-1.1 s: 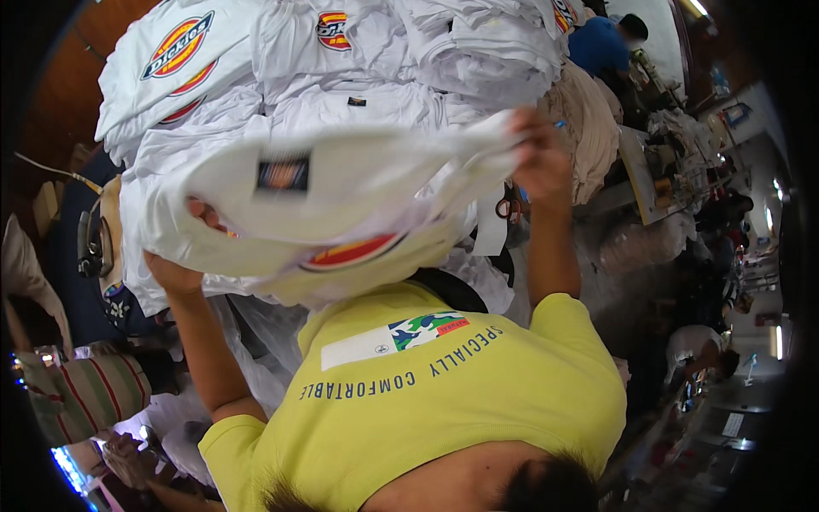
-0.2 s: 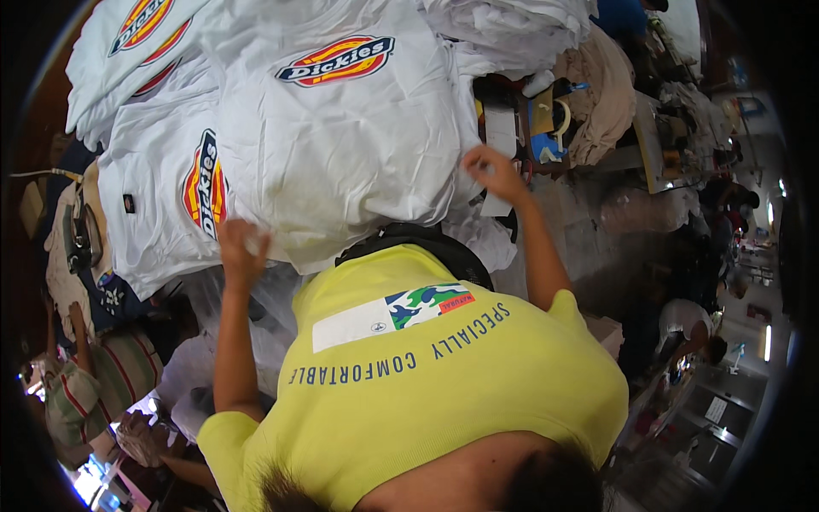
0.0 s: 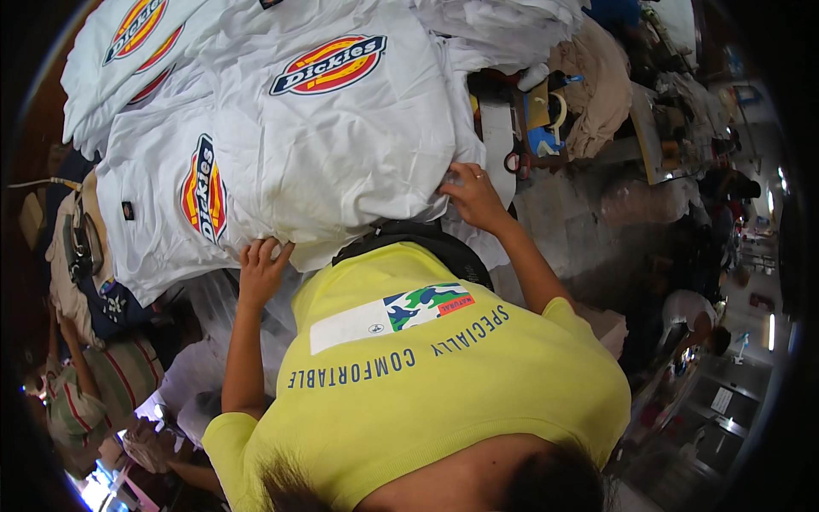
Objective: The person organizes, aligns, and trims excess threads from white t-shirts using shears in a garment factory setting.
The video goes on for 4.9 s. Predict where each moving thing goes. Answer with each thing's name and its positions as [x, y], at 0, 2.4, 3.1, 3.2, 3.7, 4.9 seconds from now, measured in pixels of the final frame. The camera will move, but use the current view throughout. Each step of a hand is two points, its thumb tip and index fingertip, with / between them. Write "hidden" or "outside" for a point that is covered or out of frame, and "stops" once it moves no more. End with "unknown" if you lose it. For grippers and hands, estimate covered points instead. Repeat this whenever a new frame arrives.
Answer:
white Dickies sleeveless shirt: [346, 134] [294, 47] [324, 146] [324, 149] [326, 164] [335, 139]
left hand: [280, 262]/[284, 248] [31, 211]/[24, 197] [211, 251]/[203, 254] [220, 252]/[211, 252] [222, 263]/[221, 258] [168, 226]/[183, 210]
right hand: [458, 198]/[447, 191] outside [503, 160]/[511, 165] [496, 168]/[504, 169] [488, 188]/[498, 181] [472, 187]/[475, 182]

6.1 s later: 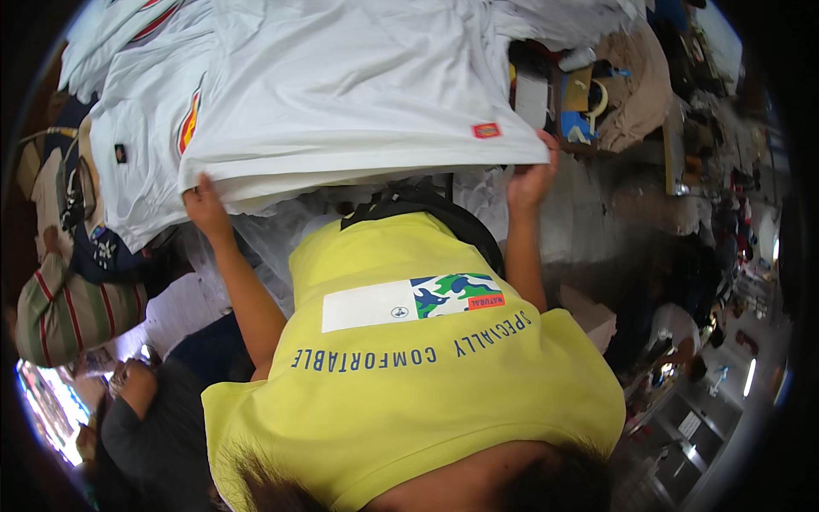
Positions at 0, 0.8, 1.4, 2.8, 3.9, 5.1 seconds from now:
white Dickies sleeveless shirt: [358, 90] [363, 109] [354, 101] [346, 149] [344, 157] [399, 216]
left hand: [201, 175]/[196, 168] [296, 262]/[295, 243] [206, 137]/[205, 142] [236, 196]/[229, 202] [345, 67]/[351, 43] [272, 246]/[333, 189]
right hand: [539, 145]/[541, 133] [504, 205]/[503, 203] [490, 91]/[494, 91] [471, 149]/[479, 150] [426, 79]/[410, 75] [663, 296]/[659, 249]

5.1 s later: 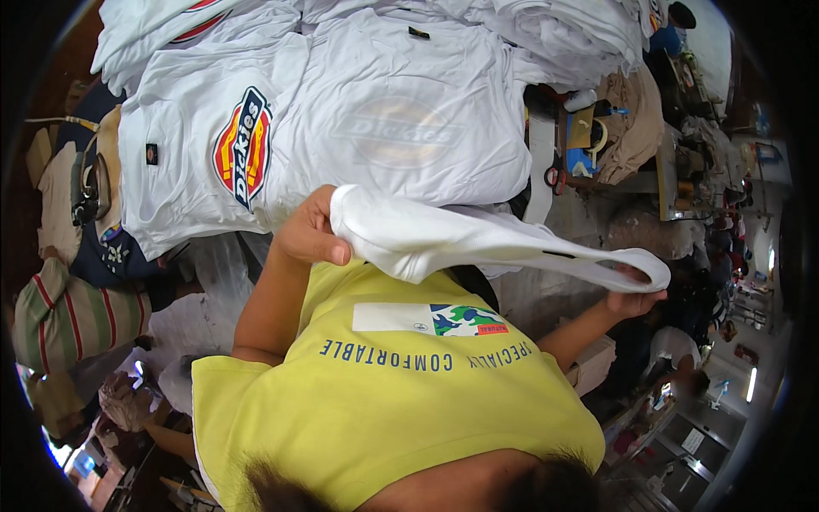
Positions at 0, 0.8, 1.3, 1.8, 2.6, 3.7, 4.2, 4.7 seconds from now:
white Dickies sleeveless shirt: [442, 237] [381, 163] [388, 159] [382, 152] [427, 148] stops
left hand: [343, 252]/[394, 208] [217, 80]/[257, 64] [259, 63]/[295, 65] [272, 73]/[275, 87] [459, 21]/[477, 45] [409, 11]/[430, 34] [404, 13]/[439, 35] [407, 13]/[441, 34]
right hand: [662, 303]/[656, 262] [564, 86]/[543, 73] [498, 56]/[479, 55] [500, 62]/[481, 64] [488, 118]/[469, 124] [510, 189]/[514, 181] [509, 189]/[521, 183] [507, 187]/[518, 192]

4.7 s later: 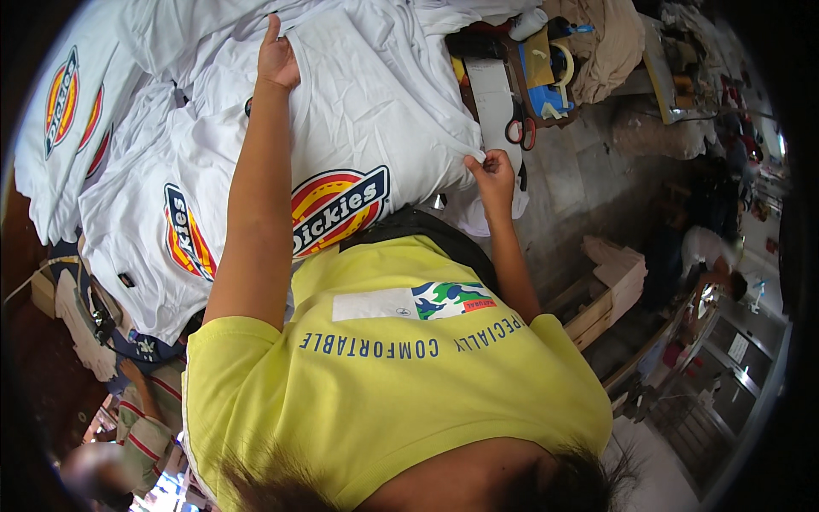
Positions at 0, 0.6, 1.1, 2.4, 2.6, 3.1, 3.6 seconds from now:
white Dickies sleeveless shirt: [358, 147] [349, 160] [346, 159] [361, 154] [359, 152] [359, 144] [341, 153]
left hand: [273, 18]/[322, 19] [211, 91]/[252, 68] [206, 98]/[249, 69] [229, 91]/[222, 84] [227, 111]/[214, 110] [217, 91]/[210, 107] [205, 234]/[198, 235]
right hand: [466, 160]/[481, 159] [465, 188]/[461, 183] [461, 187]/[457, 183] [496, 115]/[501, 106] [402, 39]/[409, 19] [382, 6]/[391, 7] [328, 10]/[323, 4]

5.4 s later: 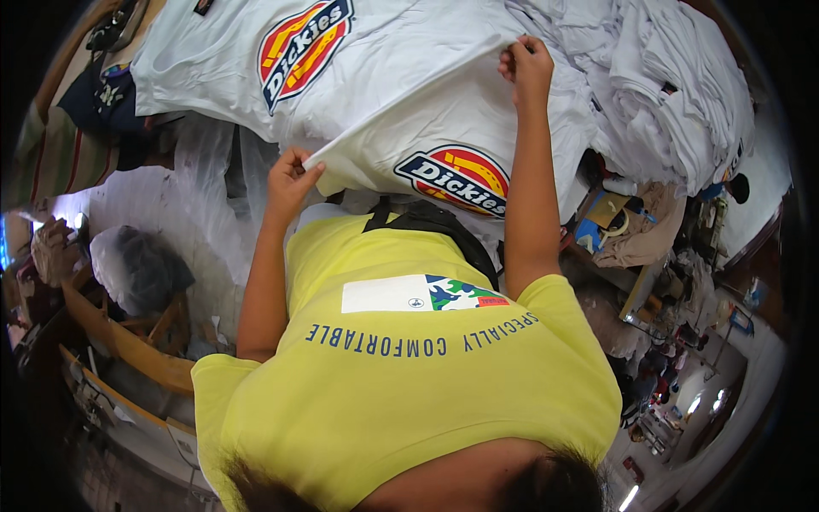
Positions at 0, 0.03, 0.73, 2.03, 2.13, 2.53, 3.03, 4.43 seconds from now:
white Dickies sleeveless shirt: [435, 138] [434, 137] [431, 130] [408, 140] [407, 143] [398, 160] [453, 152] [434, 142]
left hand: [325, 166]/[314, 163] [320, 161]/[310, 159] [318, 157]/[315, 149] [368, 33]/[369, 40] [346, 41]/[345, 40] [287, 108]/[299, 36] [391, 9]/outside [278, 150]/[280, 141]
right hand: [509, 44]/[512, 42] [500, 37]/[503, 35] [477, 28]/[473, 22] [513, 131]/[527, 127] [520, 133]/[527, 132] [559, 208]/[557, 204] [600, 121]/[602, 119] [504, 247]/[510, 245]

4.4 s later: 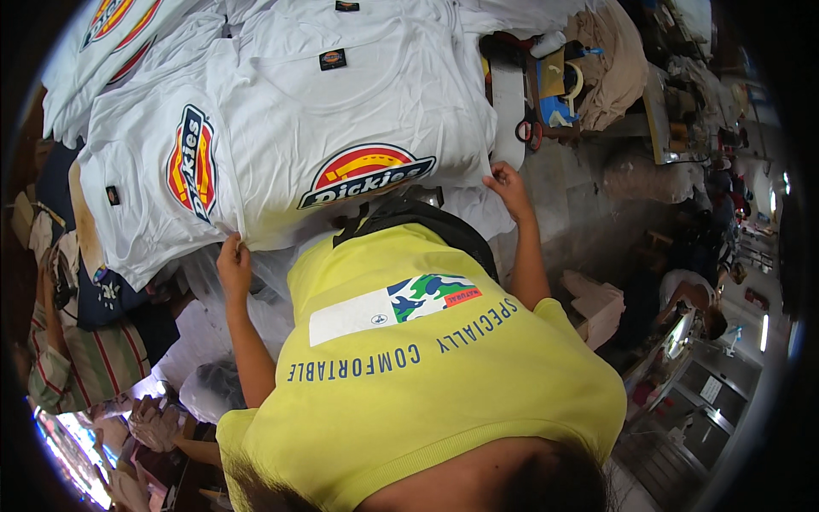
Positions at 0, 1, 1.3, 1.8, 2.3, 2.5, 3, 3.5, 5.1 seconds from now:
white Dickies sleeveless shirt: [358, 138] [346, 149] [345, 144] [344, 141] [340, 140] [343, 141] [343, 140] [342, 140] [331, 160]
left hand: [243, 244]/[240, 237] [221, 241]/[215, 233] [299, 189]/[302, 160] [265, 87]/[251, 63] [249, 49]/[233, 62] [257, 52]/[237, 68] [254, 60]/[233, 71] [225, 99]/[227, 88] [163, 159]/[170, 115]
right hand: [483, 179]/[488, 173] [500, 177]/[502, 170] [393, 164]/[384, 136] [395, 61]/[400, 34] [399, 41]/[405, 30] [397, 37]/[408, 28] [397, 27]/[407, 20] [421, 40]/[420, 33] [494, 66]/[482, 60]

